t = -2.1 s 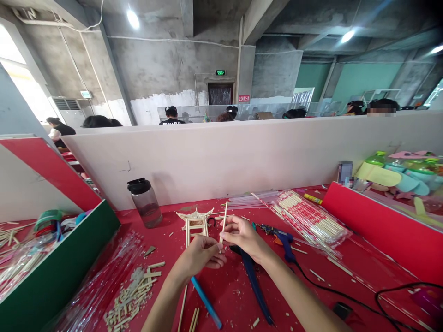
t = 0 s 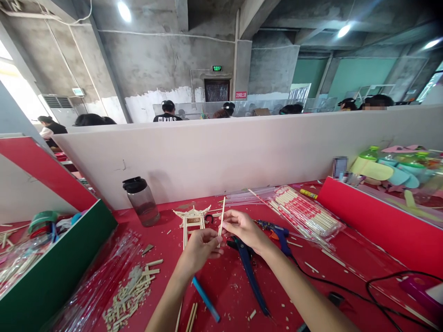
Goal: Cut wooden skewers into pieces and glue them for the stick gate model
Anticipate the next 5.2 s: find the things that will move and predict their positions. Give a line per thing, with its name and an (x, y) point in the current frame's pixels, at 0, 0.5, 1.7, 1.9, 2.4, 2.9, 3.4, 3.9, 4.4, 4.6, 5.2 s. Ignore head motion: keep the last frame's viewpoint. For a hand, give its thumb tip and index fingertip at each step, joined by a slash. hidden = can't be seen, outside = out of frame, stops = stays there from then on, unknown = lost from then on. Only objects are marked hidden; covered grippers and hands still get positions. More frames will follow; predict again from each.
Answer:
long wooden skewer: (222, 217) (194, 208) (188, 209) (192, 209) (192, 211) (207, 217) (226, 222) stops
blue marker pen: (206, 299) (206, 299) (196, 283) (202, 264) (202, 257) (233, 237) (248, 240) stops
left hand: (226, 235)/(221, 242) (199, 226)/(194, 230) (193, 227)/(189, 232) (196, 228)/(192, 233) (197, 229)/(194, 233) (209, 235)/(204, 240) (229, 244)/(222, 248) stops
right hand: (221, 223)/(222, 221) (210, 248)/(203, 240) (208, 289)/(208, 282) (210, 273)/(205, 268) (208, 261)/(205, 266) (228, 239)/(229, 241) (234, 235)/(232, 231) (231, 236)/(230, 234) stops

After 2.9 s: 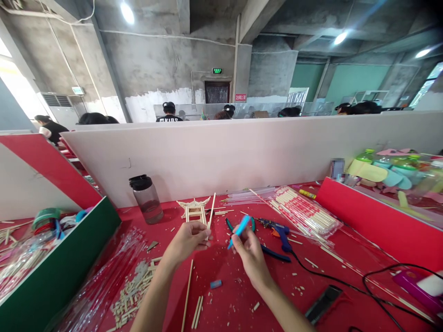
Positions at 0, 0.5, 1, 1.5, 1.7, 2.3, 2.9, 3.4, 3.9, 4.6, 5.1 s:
long wooden skewer: (212, 213) (230, 218) stops
blue marker pen: (239, 231) (254, 233) stops
left hand: (215, 230)/(209, 235) (234, 239)/(227, 243) stops
right hand: (233, 234)/(234, 236) (238, 231)/(236, 227) (236, 232)/(234, 230) stops

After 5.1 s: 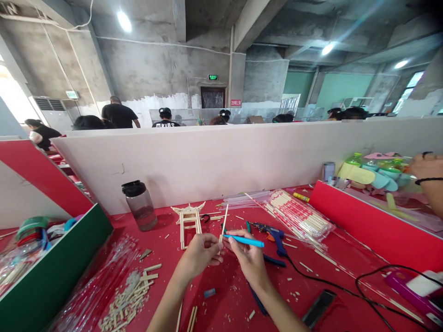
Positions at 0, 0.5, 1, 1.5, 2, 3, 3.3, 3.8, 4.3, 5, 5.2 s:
long wooden skewer: (224, 223) (212, 216) (205, 214) (221, 220) (220, 220) (213, 214) (214, 215) (207, 211) (201, 208) (218, 220) (223, 224)
blue marker pen: (246, 241) (241, 246) (225, 267) (245, 248) (243, 249) (244, 238) (241, 238) (227, 247) (213, 257) (212, 283) (212, 283)
translucent pen cap: (209, 293) (209, 293) (210, 266) (222, 239) (218, 241) (218, 236) (220, 236) (220, 260) hidden hidden hidden
left hand: (227, 242)/(221, 249) (216, 236)/(211, 241) (209, 233)/(203, 239) (224, 239)/(219, 244) (224, 239)/(219, 243) (217, 232)/(215, 235) (219, 232)/(217, 235) (211, 230)/(208, 234) (206, 229)/(203, 231) (223, 240)/(218, 245) (228, 245)/(223, 249)
right hand: (231, 238)/(230, 236) (227, 242)/(221, 243) (215, 268)/(209, 265) (227, 241)/(228, 240) (226, 244)/(225, 243) (233, 236)/(231, 235) (232, 237)/(229, 233) (222, 254)/(222, 256) (213, 265)/(210, 263) (224, 241)/(218, 240) (224, 240)/(219, 240)

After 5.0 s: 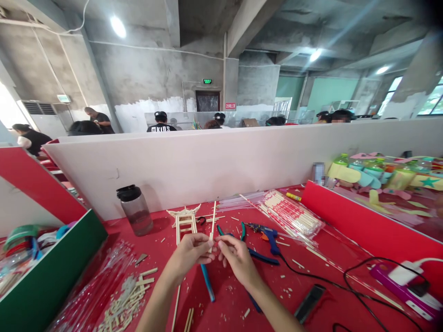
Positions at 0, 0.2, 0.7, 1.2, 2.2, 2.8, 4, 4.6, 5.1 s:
long wooden skewer: (213, 222) (219, 226) (217, 228) (209, 228) (208, 238) (208, 239) (207, 234) stops
large blue-handled cutters: (251, 255) (251, 255) (251, 255) (238, 253) (225, 261) (226, 262) (230, 247) (221, 256) (213, 262)
short wooden skewer piece: hidden hidden hidden hidden hidden hidden (206, 260) (212, 282) (212, 282)
left hand: (218, 241)/(213, 246) (223, 245)/(218, 250) (220, 245)/(213, 251) (211, 244)/(206, 251) (214, 255)/(208, 261) (213, 257)/(208, 262) (209, 265)/(204, 269) (206, 252)/(211, 231) (199, 261)/(211, 250)
right hand: (219, 242)/(214, 242) (219, 241)/(214, 242) (237, 275)/(244, 242) (239, 258)/(232, 249) (233, 266)/(228, 264) (232, 267)/(228, 265) (233, 248)/(231, 256) (226, 258)/(227, 261) (220, 265)/(220, 270)

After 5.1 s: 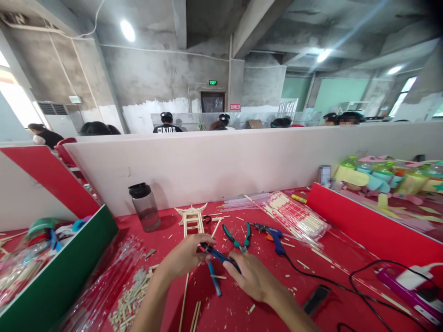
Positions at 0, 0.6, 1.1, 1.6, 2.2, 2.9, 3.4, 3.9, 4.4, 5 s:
large blue-handled cutters: (221, 257) (221, 261) (231, 261) (244, 244) (256, 240) stops
short wooden skewer piece: hidden hidden hidden (210, 249) (217, 259) (223, 243) (225, 246) stops
left hand: (207, 257)/(218, 246) (207, 259)/(217, 248) (215, 249)/(217, 239) (219, 248)/(221, 235) (226, 259)/(231, 248) (224, 242)/(219, 237) (224, 237)/(225, 233) (222, 238)/(221, 240) (223, 246)/(222, 252) (223, 240)/(227, 238)
right hand: (226, 261)/(226, 266) (227, 263)/(230, 275) (237, 262)/(242, 265) (244, 251)/(249, 237) (220, 249)/(222, 239) (222, 254)/(221, 239) (225, 245)/(224, 241) stops

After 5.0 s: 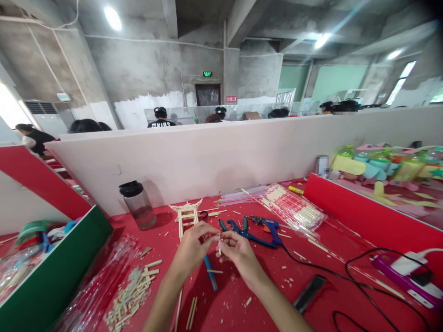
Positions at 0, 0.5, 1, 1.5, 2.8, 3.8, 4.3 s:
short wooden skewer piece: (215, 271) (215, 271) (215, 271) (215, 271) (220, 260) (222, 245) (221, 248)
left hand: (218, 236)/(222, 233) (217, 236)/(217, 240) (216, 234)/(217, 237) (215, 244)/(218, 247) (214, 262)/(216, 263) (220, 256)/(223, 232) (219, 259)/(225, 236)
right hand: (219, 243)/(219, 239) (219, 242)/(219, 239) (218, 243)/(219, 240) (222, 240)/(223, 237) (226, 235)/(225, 232) (223, 238)/(222, 238) (220, 242)/(220, 242)

